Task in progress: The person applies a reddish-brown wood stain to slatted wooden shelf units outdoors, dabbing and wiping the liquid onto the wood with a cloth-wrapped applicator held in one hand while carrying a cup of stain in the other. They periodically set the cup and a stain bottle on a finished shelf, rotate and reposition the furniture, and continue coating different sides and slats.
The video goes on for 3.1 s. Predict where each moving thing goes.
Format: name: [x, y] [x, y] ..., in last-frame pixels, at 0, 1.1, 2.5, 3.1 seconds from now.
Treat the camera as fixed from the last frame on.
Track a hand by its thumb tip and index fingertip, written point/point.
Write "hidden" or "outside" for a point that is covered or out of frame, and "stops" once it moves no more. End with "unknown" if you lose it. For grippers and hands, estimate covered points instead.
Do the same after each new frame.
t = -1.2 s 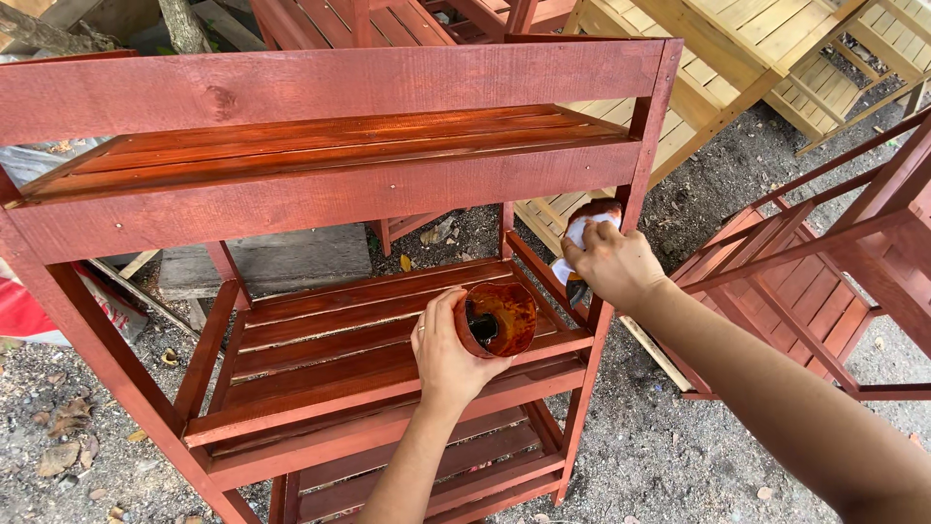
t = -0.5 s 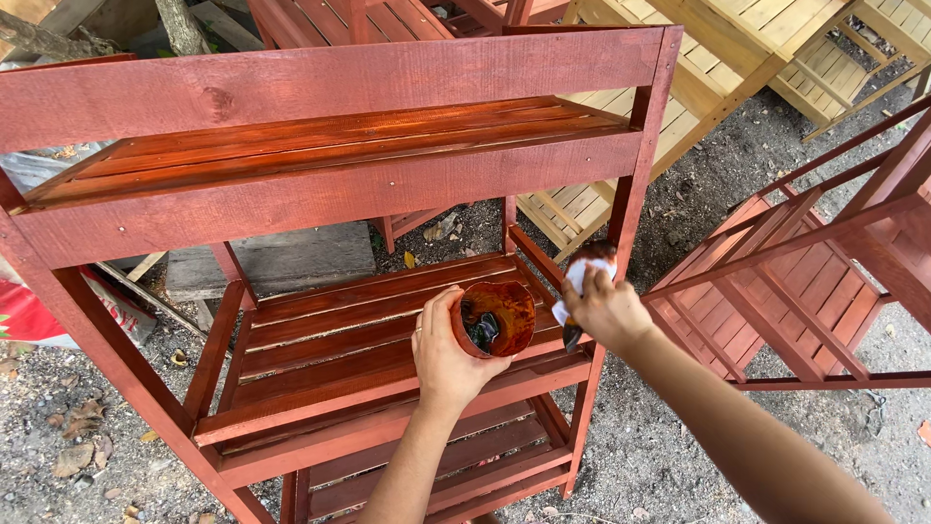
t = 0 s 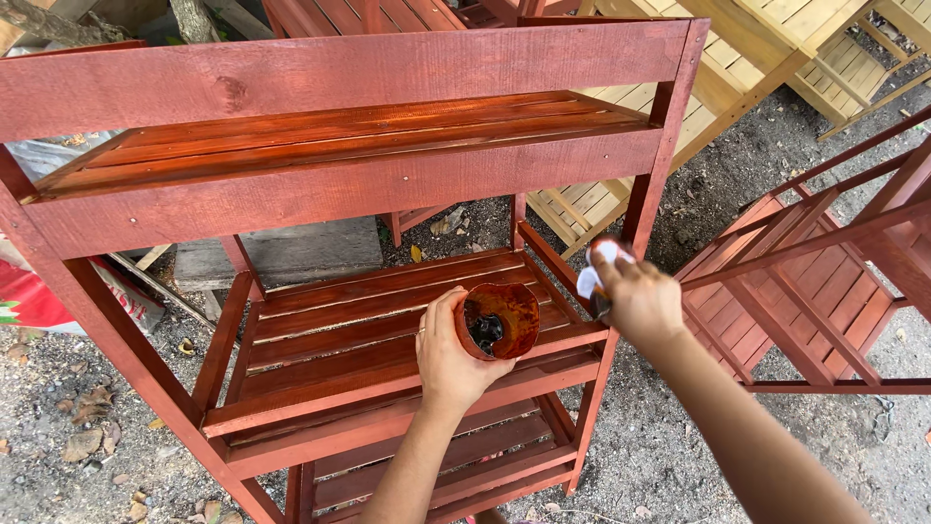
orange-stained plastic cup: [498, 320] [502, 318] [460, 335] [263, 335]
white cloth-wrapped stain applicator: [601, 271] [616, 229] [590, 305] [375, 337]
left hand: [513, 353]/[462, 290] [520, 354]/[468, 289] [478, 370]/[424, 302] [315, 357]/[223, 320]
right hand: [602, 287]/[597, 254] [616, 259]/[598, 226] [575, 318]/[591, 308] [363, 354]/[377, 337]

